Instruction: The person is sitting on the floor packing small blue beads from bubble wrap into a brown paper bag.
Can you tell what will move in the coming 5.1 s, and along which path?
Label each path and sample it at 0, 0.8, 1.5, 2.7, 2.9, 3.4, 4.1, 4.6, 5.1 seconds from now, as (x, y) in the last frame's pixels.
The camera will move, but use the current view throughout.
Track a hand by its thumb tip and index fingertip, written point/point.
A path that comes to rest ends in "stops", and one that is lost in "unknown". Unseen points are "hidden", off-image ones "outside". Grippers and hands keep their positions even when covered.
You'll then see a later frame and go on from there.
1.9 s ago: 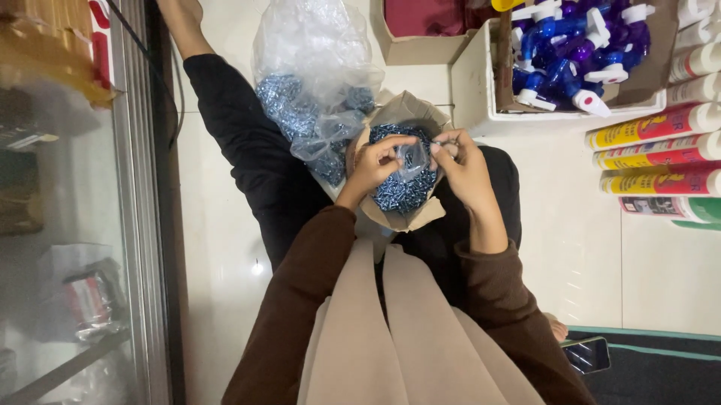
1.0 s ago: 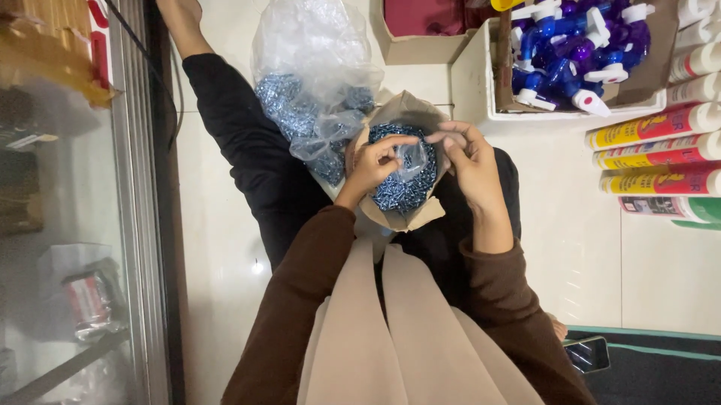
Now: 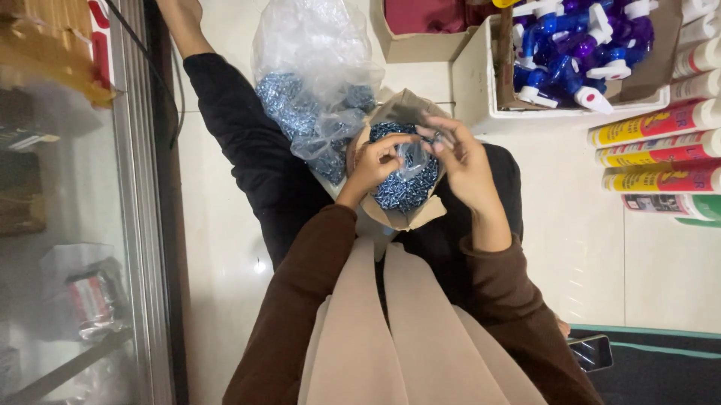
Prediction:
small clear plastic bag: (411, 156) (411, 156) (403, 140) (411, 143) (410, 146) (410, 152) stops
handful of small blue metallic pieces: hidden hidden hidden (413, 188) (430, 181) (435, 149) (439, 152) (430, 144) (445, 137)
left hand: (401, 163)/(414, 140) (404, 161)/(414, 135) (397, 147)/(402, 114) (402, 145)/(417, 121) (401, 147)/(417, 121) (400, 154)/(413, 129) stops
right hand: (435, 143)/(429, 118) (425, 144)/(411, 120) (415, 219)/(404, 187) (413, 195)/(405, 184) (434, 176)/(418, 172) (431, 145)/(427, 147) (433, 144)/(427, 142) (425, 142)/(418, 131) (437, 131)/(431, 132)

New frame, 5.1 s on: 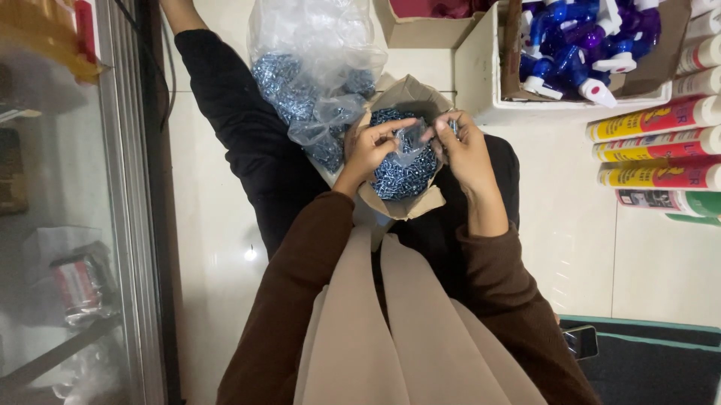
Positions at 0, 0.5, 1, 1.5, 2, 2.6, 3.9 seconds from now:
handful of small blue metallic pieces: (449, 128) hidden hidden hidden hidden (433, 141) (428, 134)
right hand: (441, 122)/(435, 122) (441, 121)/(427, 122) (436, 135)/(422, 119) (440, 131)/(430, 119) (434, 128)/(420, 115) (433, 135)/(423, 113) (433, 133)/(423, 119)

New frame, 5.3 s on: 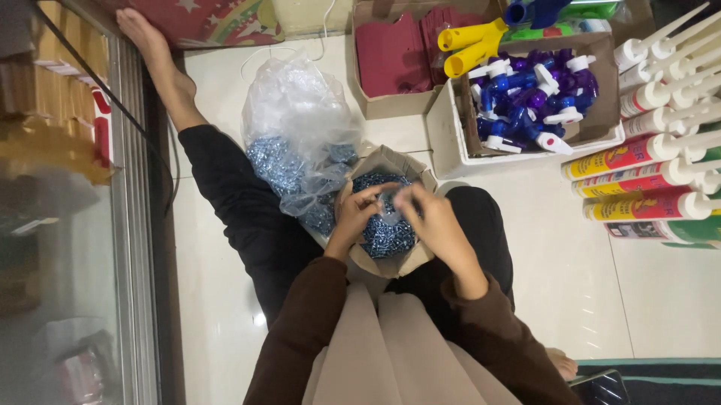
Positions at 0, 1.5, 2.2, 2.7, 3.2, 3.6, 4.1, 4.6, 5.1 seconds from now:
handful of small blue metallic pieces: hidden hidden (405, 230) (413, 219) (413, 207) (415, 202) stops
right hand: (397, 205)/(395, 199) (374, 254)/(373, 247) (406, 219)/(394, 214) (412, 204)/(402, 204) (410, 208)/(404, 192) (406, 202)/(401, 186) (400, 201)/(390, 190) (397, 203)/(395, 197) (398, 200)/(388, 183)

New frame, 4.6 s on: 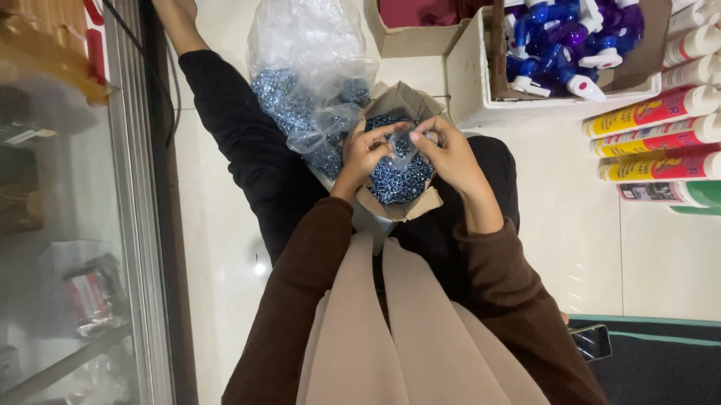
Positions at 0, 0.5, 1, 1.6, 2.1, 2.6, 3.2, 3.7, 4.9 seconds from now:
small clear plastic bag: (402, 146) (403, 146) (403, 143) (402, 146) (402, 147) (401, 143) (399, 145) (402, 145) (406, 129)
left hand: (395, 146)/(405, 121) (394, 146)/(403, 122) (393, 145)/(406, 119) (392, 147)/(400, 126) (395, 147)/(401, 123) (393, 146)/(403, 120) (392, 146)/(400, 124) (392, 145)/(400, 125) (399, 130)/(410, 104)
right hand: (415, 135)/(412, 130) (416, 131)/(406, 113) (435, 135)/(425, 124) (415, 127)/(405, 118) (411, 128)/(400, 114) (420, 133)/(401, 111) (408, 120)/(396, 99) (416, 120)/(402, 85) (386, 186)/(383, 185)

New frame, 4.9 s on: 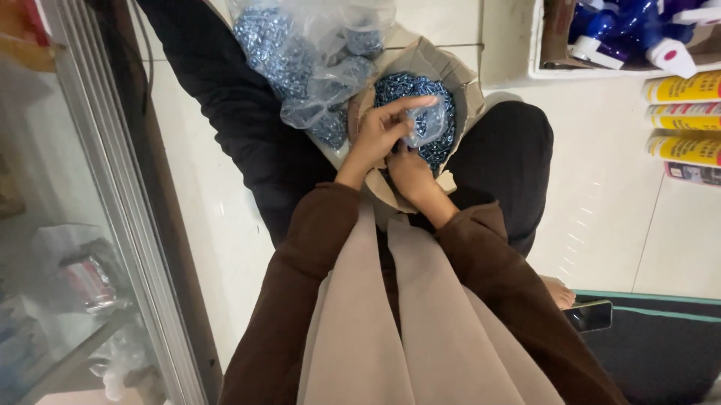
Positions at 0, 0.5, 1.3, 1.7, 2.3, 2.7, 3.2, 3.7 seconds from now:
small clear plastic bag: (426, 121) (423, 132) (422, 136) (422, 140) (416, 138) stops
handful of small blue metallic pieces: hidden (396, 174) (427, 165) (438, 172) (437, 129) (440, 134) (447, 139) (453, 143)
left hand: (417, 120)/(433, 92) (414, 135)/(431, 104) (410, 138)/(429, 108) (409, 141)/(432, 114) (406, 135)/(421, 109) (406, 130)/(414, 105) (407, 128)/(419, 104) (406, 134)/(421, 108)
right hand: (397, 159)/(393, 156) (389, 191)/(385, 169) (435, 149)/(423, 147) (438, 158)/(421, 155) (439, 124)/(422, 130) (437, 130)/(424, 122) (435, 135)/(421, 114) (449, 126)/(431, 118)

